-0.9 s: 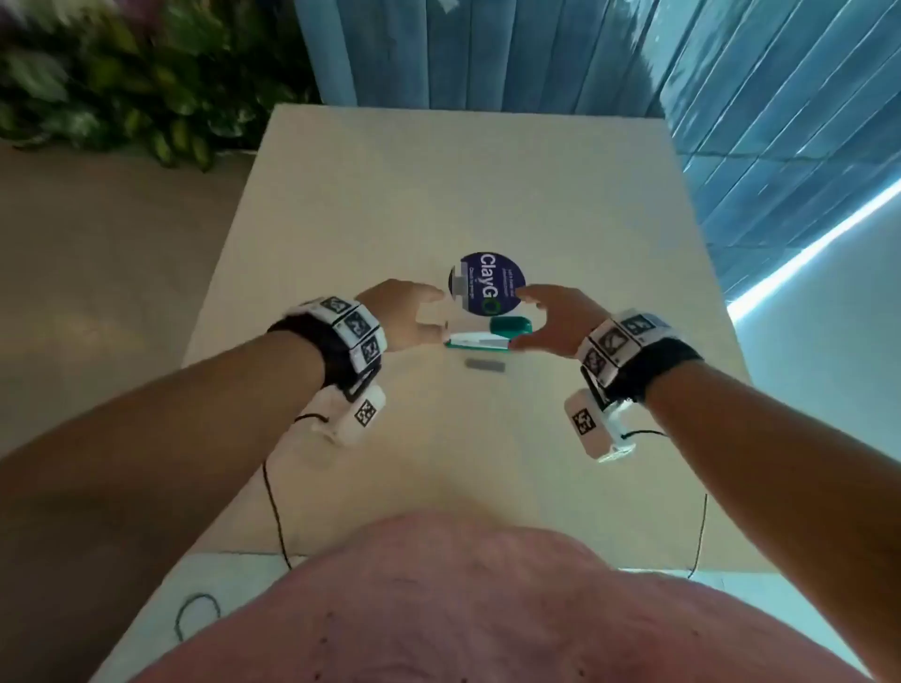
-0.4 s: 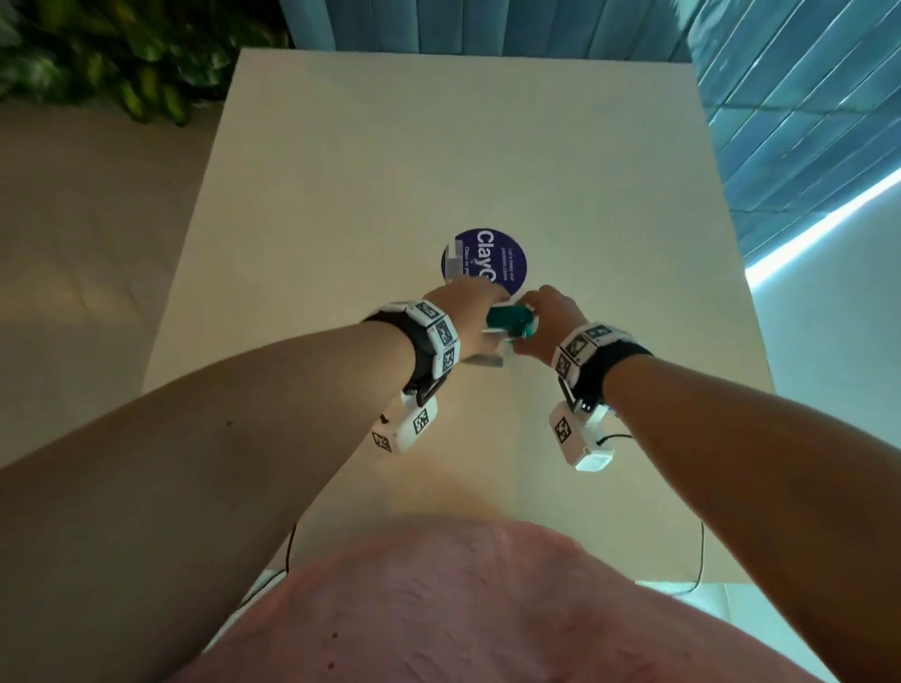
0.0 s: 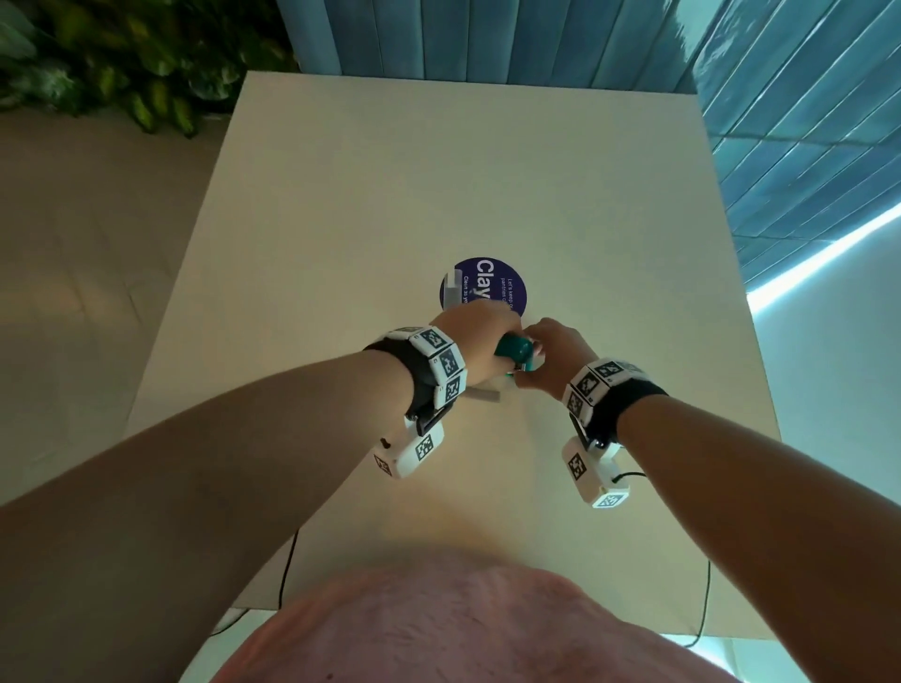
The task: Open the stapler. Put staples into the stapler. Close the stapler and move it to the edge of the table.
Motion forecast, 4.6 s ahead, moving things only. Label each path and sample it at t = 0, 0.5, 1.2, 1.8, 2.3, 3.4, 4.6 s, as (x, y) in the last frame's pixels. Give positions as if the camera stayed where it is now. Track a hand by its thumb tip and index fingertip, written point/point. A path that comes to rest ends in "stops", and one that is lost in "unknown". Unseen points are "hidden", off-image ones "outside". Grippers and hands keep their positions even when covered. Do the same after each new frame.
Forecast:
teal and white stapler: (514, 351) (445, 354) (434, 361) (439, 359) (435, 359) (432, 360) (490, 354)
strip of metal staples: (481, 394) (481, 394) (481, 394) (474, 393) (495, 356) hidden hidden
left hand: (512, 362)/(513, 343) (364, 355)/(370, 329) (359, 375)/(364, 352) (363, 377)/(364, 350) (364, 376)/(364, 351) (364, 376)/(365, 351) (483, 356)/(484, 325)
right hand: (515, 379)/(513, 349) (514, 377)/(512, 350) (486, 394)/(490, 362) (476, 394)/(474, 392) (500, 355)/(495, 355) (499, 350)/(494, 361) (518, 384)/(513, 355)

